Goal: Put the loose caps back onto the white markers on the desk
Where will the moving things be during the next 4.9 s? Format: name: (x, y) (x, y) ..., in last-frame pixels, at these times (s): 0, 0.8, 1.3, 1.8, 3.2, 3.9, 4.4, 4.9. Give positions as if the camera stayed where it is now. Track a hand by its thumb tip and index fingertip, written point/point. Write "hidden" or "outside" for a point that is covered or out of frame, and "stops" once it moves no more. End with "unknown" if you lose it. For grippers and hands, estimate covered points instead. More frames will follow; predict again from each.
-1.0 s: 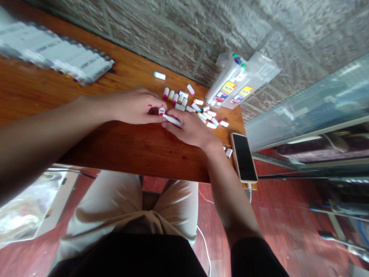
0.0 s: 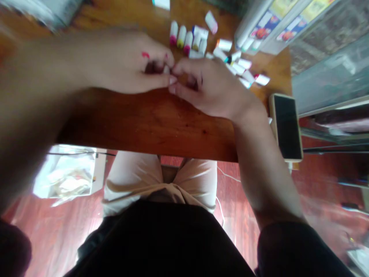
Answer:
white dual-tip red marker: (199, 72) (221, 55) (209, 33) (231, 50) outside hidden (169, 45) (181, 33)
white marker cap with red end: (166, 71) (138, 48) (138, 48) (138, 48) (138, 48) outside outside outside
right hand: (175, 85)/(178, 88) outside/(192, 42) outside/(185, 45) outside/(210, 46) unknown

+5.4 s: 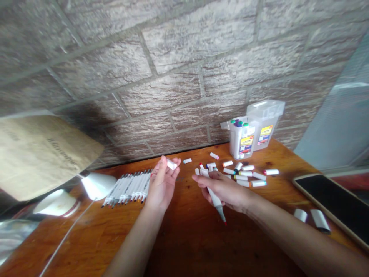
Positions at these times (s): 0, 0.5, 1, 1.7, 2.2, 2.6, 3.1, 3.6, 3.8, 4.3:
white dual-tip red marker: (212, 192) (216, 168) (213, 177) (221, 173) (219, 174) (219, 174) (206, 186) (200, 192) (200, 194) (201, 196)
white marker cap with red end: (171, 165) (179, 165) (183, 166) (177, 164) (178, 165) (179, 165) (178, 168) (184, 167) stops
left hand: (168, 156)/(171, 161) (174, 156)/(175, 163) (179, 159)/(179, 163) (171, 156)/(173, 158) (174, 158)/(175, 157) (175, 159)/(176, 157) (175, 157)/(179, 159) (180, 159)/(184, 161) stops
right hand: (189, 175)/(203, 191) (199, 162)/(200, 173) (196, 175)/(192, 171) (197, 173)/(197, 171) (198, 173)/(197, 172) (196, 174)/(197, 170) (192, 182)/(212, 195) (192, 196)/(206, 202) (191, 199)/(206, 205) (190, 200)/(208, 207)

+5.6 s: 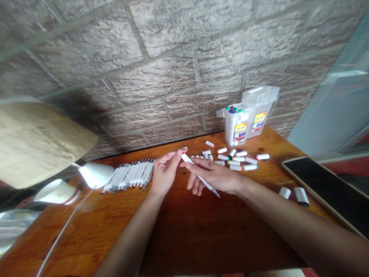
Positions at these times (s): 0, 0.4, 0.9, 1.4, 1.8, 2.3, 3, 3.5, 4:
white dual-tip red marker: (204, 178) (211, 169) (210, 167) (209, 166) (201, 175) (206, 166) (210, 178) (206, 188) (203, 186)
white marker cap with red end: (186, 158) (197, 153) (200, 159) (202, 165) (193, 173) (200, 159) (198, 165) (204, 159) (203, 160)
left hand: (183, 152)/(187, 153) (180, 152)/(182, 149) (186, 153)/(184, 156) (189, 154)/(186, 171) (168, 161)/(190, 151) (191, 173)/(199, 150) (211, 178)/(218, 164) (197, 159)/(215, 164) (197, 159)/(214, 165)
right hand: (184, 166)/(178, 168) (194, 150)/(202, 168) (198, 157)/(208, 172) (190, 166)/(199, 176) (181, 180)/(185, 171) (184, 169)/(181, 163) (183, 179)/(183, 180) (192, 155)/(186, 182) (192, 156)/(183, 180)

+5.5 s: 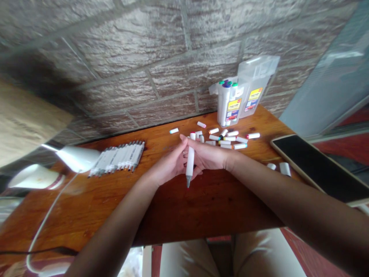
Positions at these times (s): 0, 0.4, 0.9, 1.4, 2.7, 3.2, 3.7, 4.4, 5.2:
left hand: (188, 140)/(202, 141) (192, 144)/(199, 141) (190, 144)/(201, 143) (191, 143)/(201, 141) (193, 145)/(200, 140) stops
right hand: (180, 135)/(172, 160) (179, 134)/(167, 156) (179, 134)/(166, 156) (177, 139)/(167, 157) (173, 142)/(168, 158) stops

